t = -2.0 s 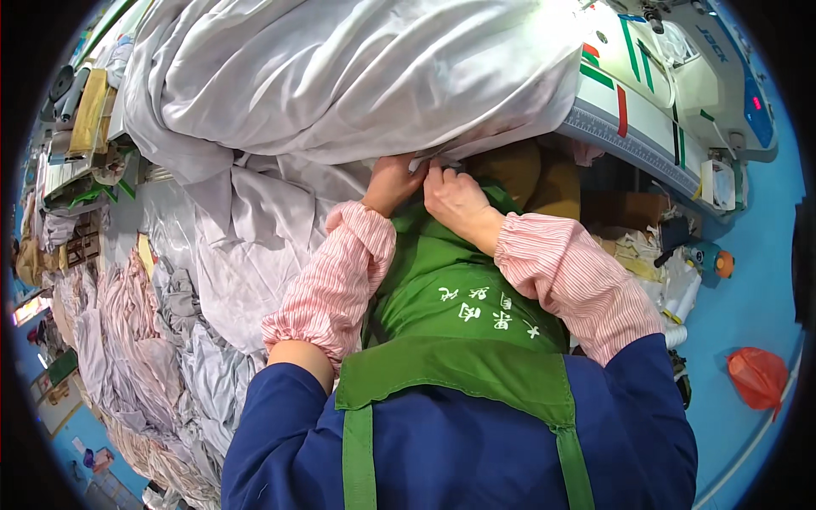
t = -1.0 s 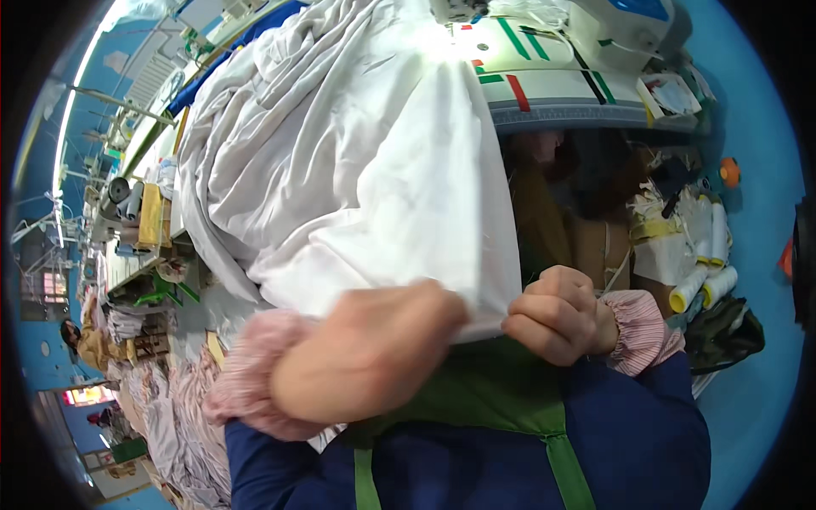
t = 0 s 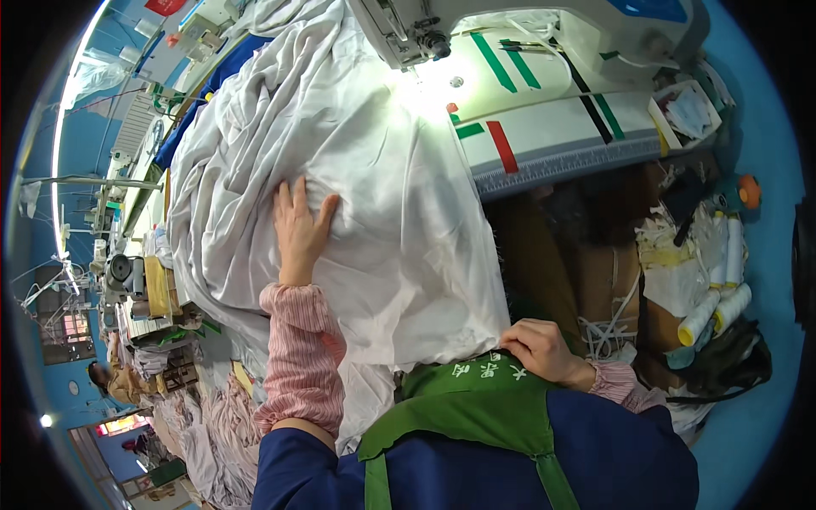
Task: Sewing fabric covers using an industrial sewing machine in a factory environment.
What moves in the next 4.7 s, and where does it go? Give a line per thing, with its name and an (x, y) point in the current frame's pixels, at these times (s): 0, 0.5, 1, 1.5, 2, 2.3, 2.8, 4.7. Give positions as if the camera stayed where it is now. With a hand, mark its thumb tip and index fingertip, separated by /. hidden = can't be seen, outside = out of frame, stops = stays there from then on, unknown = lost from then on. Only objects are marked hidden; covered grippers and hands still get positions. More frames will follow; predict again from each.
large white fabric cover: (344, 204) (349, 176) (349, 164) (350, 160) (354, 148) (356, 166) (312, 224) (341, 265)
left hand: (333, 200)/(298, 181) (313, 148)/(291, 138) (287, 101)/(285, 93) (283, 66)/(282, 64) (284, 42)/(284, 41) (302, 45)/(296, 39) (413, 278)/(415, 264) (306, 224)/(287, 207)
right hand: (505, 344)/(507, 341) (491, 296)/(492, 289) (477, 232)/(480, 224) (449, 157)/(450, 149) (443, 113)/(440, 110) (469, 151)/(459, 138) (439, 233)/(434, 223) (496, 381)/(484, 377)

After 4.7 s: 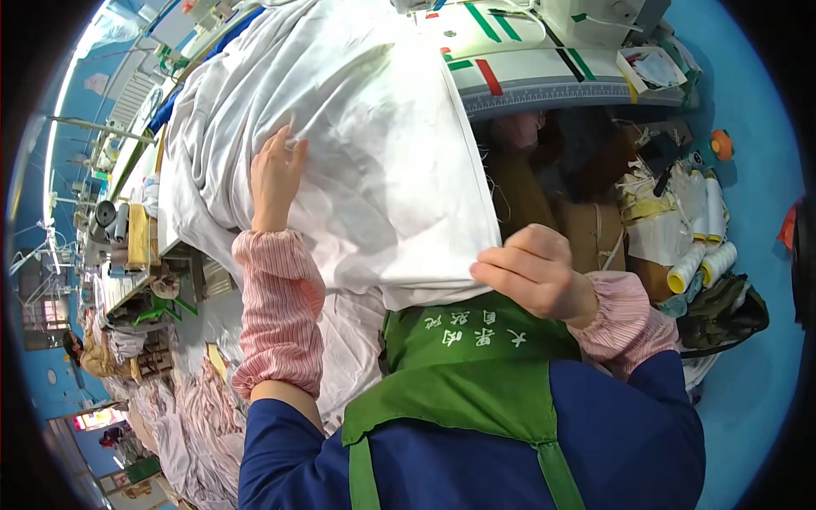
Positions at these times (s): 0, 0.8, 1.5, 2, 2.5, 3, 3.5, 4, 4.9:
large white fabric cover: (338, 159) (342, 140) (344, 102) (348, 99) (348, 97) (348, 99) (324, 107) (260, 67) (315, 112)
left hand: (303, 143)/(287, 129) (441, 302)/(451, 289) (325, 111)/(296, 96) (324, 70)/(292, 58) (318, 46)/(293, 44) (316, 21)/(288, 23) (305, 37)/(310, 21) (388, 194)/(396, 180) (285, 123)/(275, 116)
right hand: (494, 278)/(483, 266) (499, 268)/(506, 265) (480, 240)/(489, 229) (465, 181)/(464, 166) (455, 116)/(449, 103) (441, 68)/(439, 62) (414, 51)/(409, 56) (280, 19)/(251, 34) (438, 260)/(424, 261)

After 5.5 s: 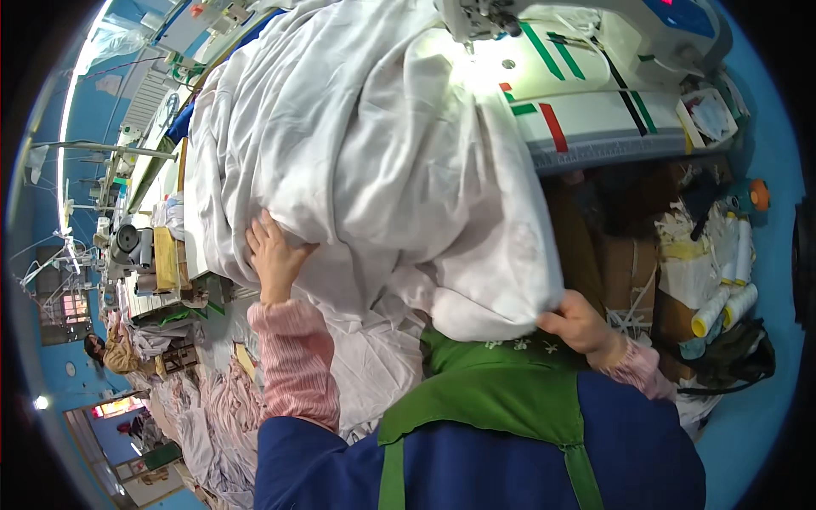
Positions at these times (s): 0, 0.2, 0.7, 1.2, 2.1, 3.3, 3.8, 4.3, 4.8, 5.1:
large white fabric cover: (363, 172) (364, 154) (331, 127) (362, 152) (391, 258) (406, 216) (374, 140) (381, 119) (378, 108) (375, 103)
left hand: (305, 244)/(266, 211) (261, 246)/(256, 229) (292, 17)/outside (250, 151)/(252, 139) (507, 360)/(500, 339) (521, 351)/(519, 348) (436, 193)/(419, 170) (390, 128)/(363, 105) (379, 82)/(357, 65) (374, 61)/(352, 49)
right hand: (532, 321)/(519, 314) (595, 300)/(583, 268) (513, 325)/(501, 317) (490, 330)/(481, 327) (517, 339)/(500, 329) (537, 341)/(535, 331) (547, 280)/(544, 273) (531, 224)/(527, 214) (522, 154)/(513, 143) (508, 117)/(498, 109)

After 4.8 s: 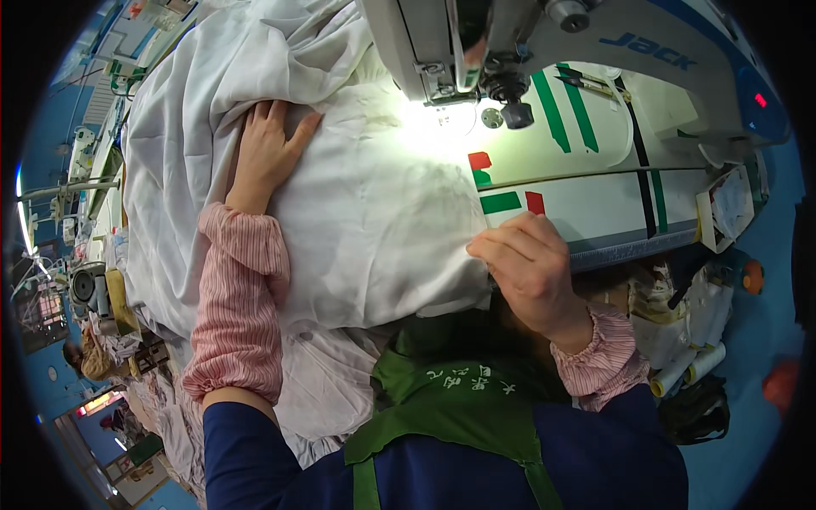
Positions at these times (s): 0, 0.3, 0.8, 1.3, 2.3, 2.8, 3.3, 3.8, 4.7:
large white fabric cover: (306, 178) (306, 161) (313, 163) (312, 267) (314, 291) (350, 296) (360, 292) (342, 326) (273, 186)
left hand: (315, 119)/(290, 90) (312, 83)/(289, 62) (301, 69)/(281, 48) (448, 312)/(468, 288) (412, 319)/(396, 272) (461, 350)/(487, 338) (468, 341)/(486, 335) (470, 357)/(485, 343) (427, 221)/(430, 175)
right hand: (490, 256)/(480, 249) (480, 197)/(468, 192) (567, 243)/(558, 228) (482, 304)/(473, 294) (493, 327)/(469, 307) (480, 332)/(459, 321) (491, 360)/(470, 347) (519, 339)/(515, 337) (499, 291)/(486, 281)

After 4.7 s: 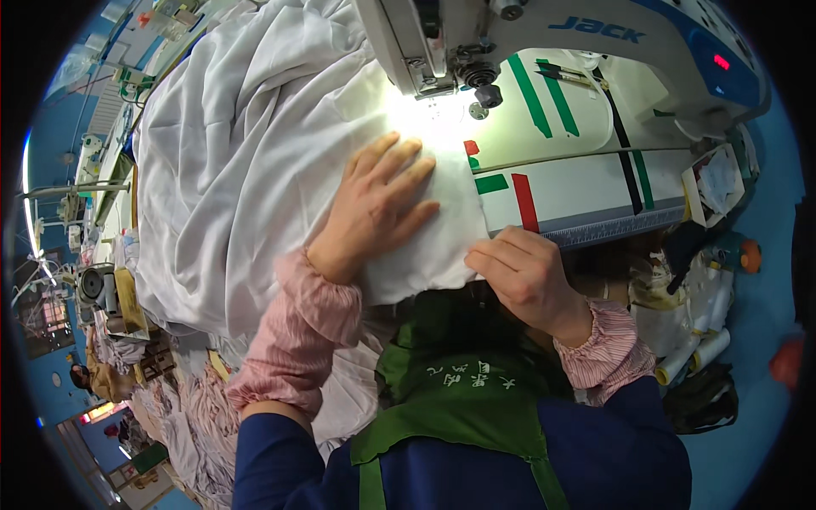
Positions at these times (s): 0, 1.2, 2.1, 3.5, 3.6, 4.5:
large white fabric cover: (287, 166) (236, 153) (210, 178) (227, 162) (227, 162) (242, 143)
thin white tie strap: hidden hidden hidden (534, 103) (472, 153) (456, 135)
left hand: (424, 208)/(425, 165) (375, 182)/(372, 146) (355, 171)/(356, 167) (433, 158)/(425, 138) (457, 176)/(458, 139) (401, 140)/(401, 134)
right hand: (493, 269)/(480, 259) (453, 158)/(445, 150) (460, 147)/(460, 147) (444, 138)/(435, 130) (456, 140)/(439, 134) (492, 139)/(485, 122)

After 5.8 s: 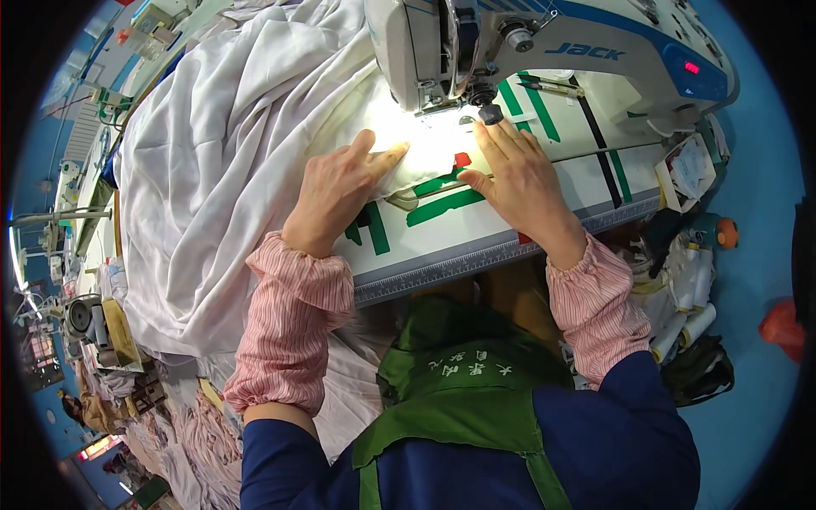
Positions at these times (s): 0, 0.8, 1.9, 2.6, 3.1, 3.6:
large white fabric cover: (242, 166) (248, 156) (245, 162) (240, 147) (241, 143) (237, 139)
thin white tie strap: (446, 140) (451, 141) (439, 142) (434, 124) (434, 128) (431, 138)
left hand: (374, 168)/(401, 148) (373, 172)/(405, 154) (375, 171)/(403, 153) (367, 148)/(392, 134) (372, 155)/(395, 142) (367, 145)/(392, 131)
right hand: (462, 172)/(482, 121) (467, 168)/(498, 124) (449, 174)/(447, 140) (458, 122)/(468, 113) (471, 115)/(473, 107) (461, 149)/(450, 143)

